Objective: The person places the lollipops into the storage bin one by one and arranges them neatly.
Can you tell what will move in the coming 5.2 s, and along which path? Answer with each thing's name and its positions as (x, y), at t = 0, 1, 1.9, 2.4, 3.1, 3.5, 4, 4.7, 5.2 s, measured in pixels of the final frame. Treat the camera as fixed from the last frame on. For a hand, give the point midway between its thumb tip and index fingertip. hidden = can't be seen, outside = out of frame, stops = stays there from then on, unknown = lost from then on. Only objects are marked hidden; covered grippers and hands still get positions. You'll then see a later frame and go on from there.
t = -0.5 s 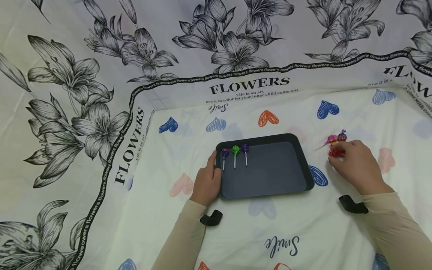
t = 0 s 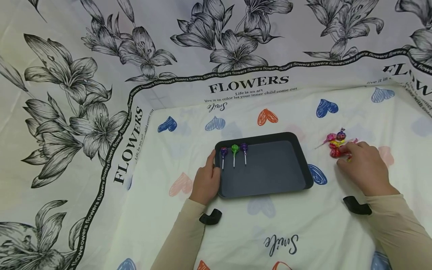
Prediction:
red lollipop: (335, 153) (331, 150) (314, 140) (297, 136) (278, 138) (270, 140) (260, 144) (255, 147) (254, 146)
right hand: (339, 158) (331, 155) (311, 143) (293, 137) (275, 139) (267, 141) (256, 145) (252, 149) (253, 150)

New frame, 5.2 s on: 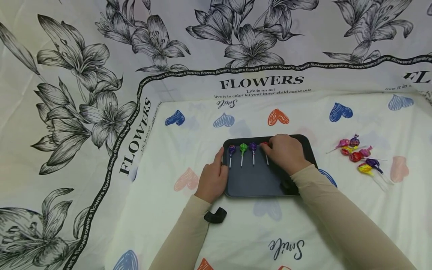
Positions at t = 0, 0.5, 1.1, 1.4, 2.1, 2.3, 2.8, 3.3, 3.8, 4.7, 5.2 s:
yellow lollipop: (365, 170) (365, 170) (365, 170) (365, 170) (365, 170) (365, 170) (365, 170) hidden hidden (364, 166) (356, 159)
right hand: (264, 151) (264, 152) (265, 151) (267, 150) (282, 145) (290, 145) (308, 149) (327, 157) (352, 163) (360, 168) (353, 161)

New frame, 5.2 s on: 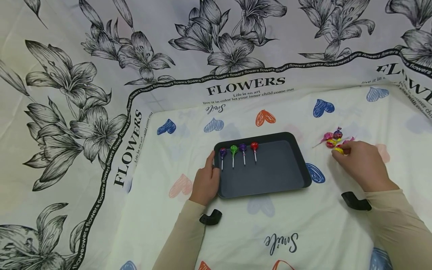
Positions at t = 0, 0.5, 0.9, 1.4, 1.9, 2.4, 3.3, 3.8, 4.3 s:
yellow lollipop: (338, 151) (325, 144) (309, 140) (291, 137) (279, 137) (272, 140) (264, 144) stops
right hand: (335, 153) (320, 146) (305, 140) (287, 137) (274, 137) (267, 141) (261, 145) stops

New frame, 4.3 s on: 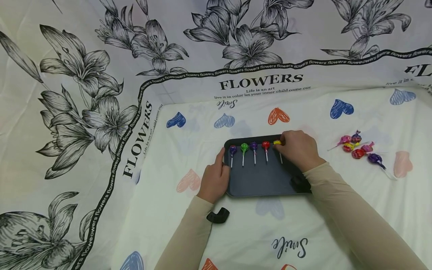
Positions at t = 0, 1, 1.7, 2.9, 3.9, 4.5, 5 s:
red lollipop: (358, 154) (358, 154) (358, 154) hidden (358, 152) (355, 152) (341, 145)
right hand: (275, 147) (281, 145) (294, 143) (329, 148) (358, 154) (349, 153) (337, 147)

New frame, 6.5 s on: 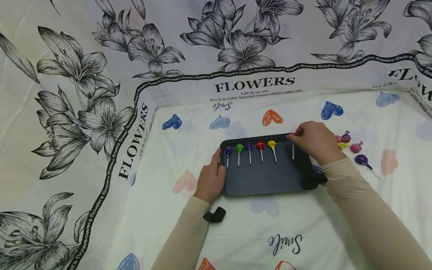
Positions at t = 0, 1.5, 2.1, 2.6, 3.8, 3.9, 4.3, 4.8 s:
red lollipop: (293, 138) (282, 144) stops
right hand: (289, 138) (280, 144) (281, 144) (289, 141) (322, 146) (325, 148) (345, 154) (361, 160)

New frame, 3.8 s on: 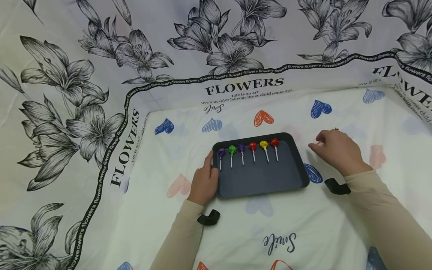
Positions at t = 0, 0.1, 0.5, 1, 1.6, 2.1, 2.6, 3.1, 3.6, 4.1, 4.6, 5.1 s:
dark purple lollipop: hidden hidden hidden (350, 156) (349, 153) (336, 151) (312, 146) (281, 150) (260, 155) (244, 164) (230, 174) (223, 175)
right hand: (311, 144) (315, 146) (334, 151) (349, 156) (346, 154) (332, 153) (307, 149) (276, 151) (255, 157) (238, 166) (226, 176) (219, 177)

